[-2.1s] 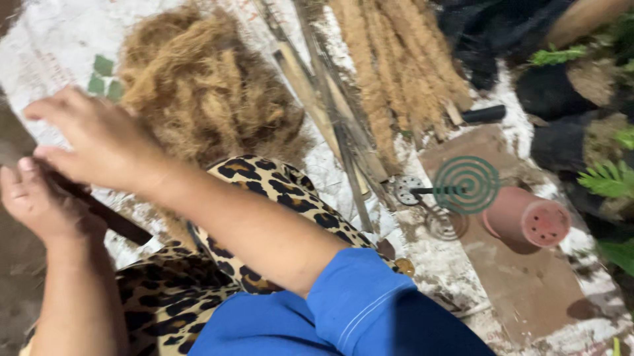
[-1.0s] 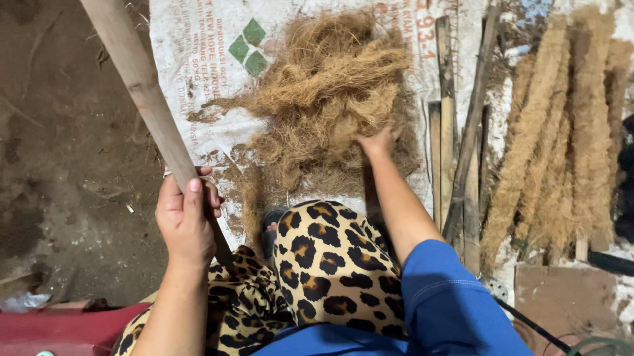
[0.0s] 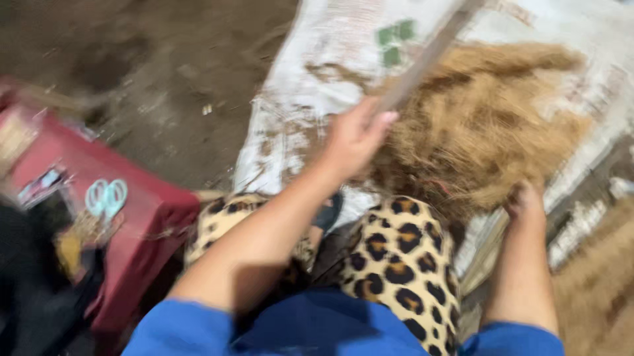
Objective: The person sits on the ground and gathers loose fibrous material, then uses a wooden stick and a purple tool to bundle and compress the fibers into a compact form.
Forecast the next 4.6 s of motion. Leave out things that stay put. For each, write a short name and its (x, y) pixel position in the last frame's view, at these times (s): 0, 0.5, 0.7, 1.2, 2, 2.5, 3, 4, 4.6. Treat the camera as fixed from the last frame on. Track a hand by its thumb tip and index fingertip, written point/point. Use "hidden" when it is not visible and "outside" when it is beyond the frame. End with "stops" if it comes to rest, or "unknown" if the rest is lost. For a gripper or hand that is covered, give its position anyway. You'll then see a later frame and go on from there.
brown bamboo stick: (421, 67) (451, 94) (440, 94) (453, 68) (505, 129) (530, 160) (525, 150) (504, 127) (538, 67)
loose coconut fiber pile: (480, 124) (484, 138) (483, 144) (462, 138) stops
black fabric bag: (35, 282) (35, 282) (35, 282) (35, 282) (35, 282) (35, 282) (35, 282) outside (50, 244)
left hand: (390, 118)/(390, 107) (453, 115)/(448, 86) (448, 109)/(448, 79) (465, 65)/(460, 49) (555, 152)/(534, 107) (342, 297)/(319, 234) (216, 262)/(202, 242) (63, 254)/(18, 262) (122, 248)/(83, 225)
right hand: (512, 170)/(516, 156) (464, 134)/(465, 116) (460, 120)/(460, 102) (485, 104)/(485, 88) (538, 133)/(536, 126) (530, 121)/(525, 120) (519, 104)/(513, 107) (504, 98)/(497, 102) (490, 119)/(504, 107)

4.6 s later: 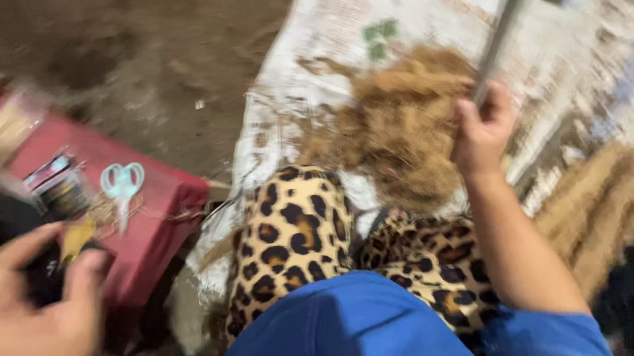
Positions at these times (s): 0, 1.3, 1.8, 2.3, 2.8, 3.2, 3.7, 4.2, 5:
brown bamboo stick: (493, 54) (386, 82) (328, 98) (311, 97) (302, 104) (300, 108) (354, 95) (350, 102) (318, 84)
bunch of fiber-wrapped poles: (589, 218) (589, 218) (613, 258) (597, 259) (576, 259) (575, 244) (556, 251) stops
bunch of bamboo slats: hidden (539, 223) (539, 223) (539, 223) (539, 223) (539, 223) (539, 223) (522, 238) (533, 191)
left hand: (116, 255)/(68, 234) (390, 96)/(395, 87) (325, 90)/(324, 84) (318, 75)/(317, 71) (313, 76)/(311, 72) (311, 78)/(310, 74) (350, 85)/(351, 77) (346, 84)/(353, 82) (328, 103)/(331, 90)
right hand: (457, 103)/(468, 91) (486, 260)/(507, 262) (495, 265)/(538, 278) (517, 270)/(546, 286) (528, 303)/(577, 321) (518, 282)/(546, 291) (478, 267)/(509, 267) (447, 295)/(450, 270) (411, 188)/(409, 147)

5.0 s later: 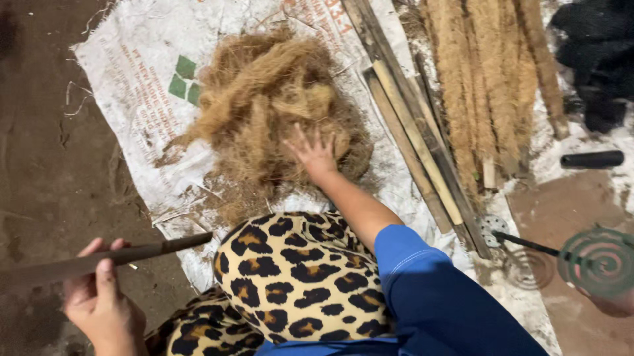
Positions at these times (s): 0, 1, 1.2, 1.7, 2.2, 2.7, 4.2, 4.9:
brown bamboo stick: (74, 268) (24, 283) (17, 284) (23, 283) (24, 273) (0, 283) (148, 120) (134, 208)
loose coconut fiber pile: (277, 109) (347, 49) (358, 40) (279, 103) (283, 91) (280, 39) (221, 138) (221, 138)
left hand: (108, 261)/(101, 247) (85, 267)/(74, 251) (80, 268)/(68, 252) (88, 267)/(79, 251) (91, 260)/(84, 242) (70, 268)/(60, 251) (182, 199)/(182, 207) (120, 347)/(99, 327)
right hand: (323, 164)/(284, 138) outside outside (296, 194)/(281, 147) (309, 118)/(300, 104) (325, 15)/outside (100, 108)/(93, 92) (185, 172)/(124, 156)

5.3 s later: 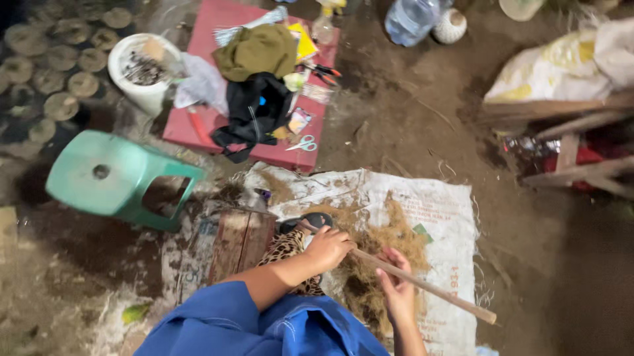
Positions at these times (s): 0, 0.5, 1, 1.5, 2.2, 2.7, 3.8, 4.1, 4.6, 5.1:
brown bamboo stick: (401, 274) (354, 213) (274, 158) (205, 111) (150, 130) (157, 145) outside outside outside outside
left hand: (345, 251)/(352, 248) (291, 229)/(292, 216) (247, 193)/(242, 181) (207, 153)/(200, 147) (171, 169)/(162, 171) (158, 173)/(150, 172) outside outside outside outside
right hand: (377, 269)/(389, 249) (313, 220)/(312, 216) (245, 187)/(242, 184) (193, 147)/(188, 145) (171, 139)/(167, 138) (148, 121)/(154, 120) (92, 267)/(93, 263) outside outside outside

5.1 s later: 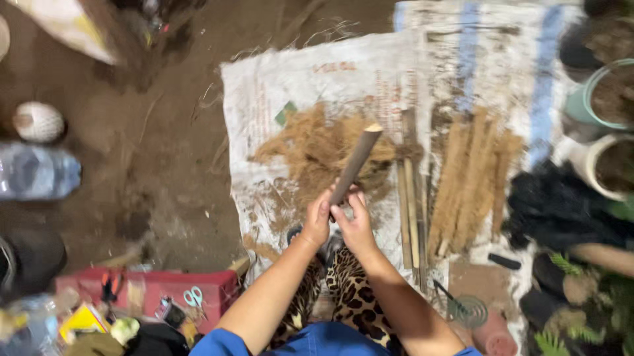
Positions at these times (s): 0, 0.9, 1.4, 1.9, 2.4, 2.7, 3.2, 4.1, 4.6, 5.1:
brown bamboo stick: (352, 170) (268, 148) (328, 143) (321, 161) (307, 164) (315, 158) (360, 149) (333, 131) (295, 129) (319, 123)
purple thread spool: hidden hidden hidden hidden (286, 340) (286, 330) (279, 320) (301, 329) (315, 268) (413, 183)
left hand: (326, 200)/(342, 194) (268, 160)/(286, 152) (243, 218)/(244, 212) (278, 320)/(273, 318) (297, 321)/(282, 324) (310, 312)/(292, 314) (291, 306)/(279, 303) (308, 184)/(306, 157) (326, 162)/(314, 142) (341, 150)/(332, 137)
right hand: (333, 207)/(340, 186) (282, 182)/(284, 173) (309, 172)/(304, 166) (309, 177)/(309, 170) (306, 172)/(304, 167) (308, 173)/(305, 167) (333, 173)/(334, 164) (323, 154)/(317, 142) (342, 165)/(331, 135) (400, 137)/(404, 116)

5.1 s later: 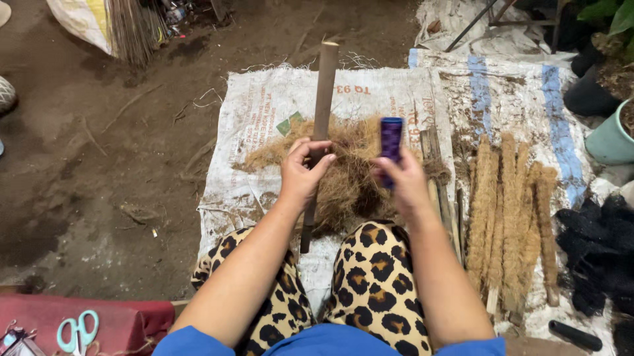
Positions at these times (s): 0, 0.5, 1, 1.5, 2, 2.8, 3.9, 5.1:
brown bamboo stick: (320, 133) (322, 137) (326, 141) (333, 135) (324, 136) (323, 141) (324, 117) (324, 114)
loose coconut fiber pile: (342, 168) (342, 168) (342, 168) (342, 168) (342, 168) (350, 166) (349, 159) (367, 148)
purple thread spool: (390, 148) (564, 186) outside (424, 216) (413, 212) (388, 202) stops
left hand: (333, 159)/(327, 148) (324, 157)/(311, 146) (321, 159)/(326, 145) (330, 156)/(334, 143) (321, 159)/(327, 148) (319, 159)/(328, 147) (336, 134)/(330, 131) (336, 126)/(332, 122)
right hand: (380, 162)/(385, 149) (550, 188)/(557, 184) outside (424, 227)/(426, 223) (416, 230)/(418, 224) (404, 142)/(404, 131) (389, 157)/(406, 124) (407, 107)/(410, 104)

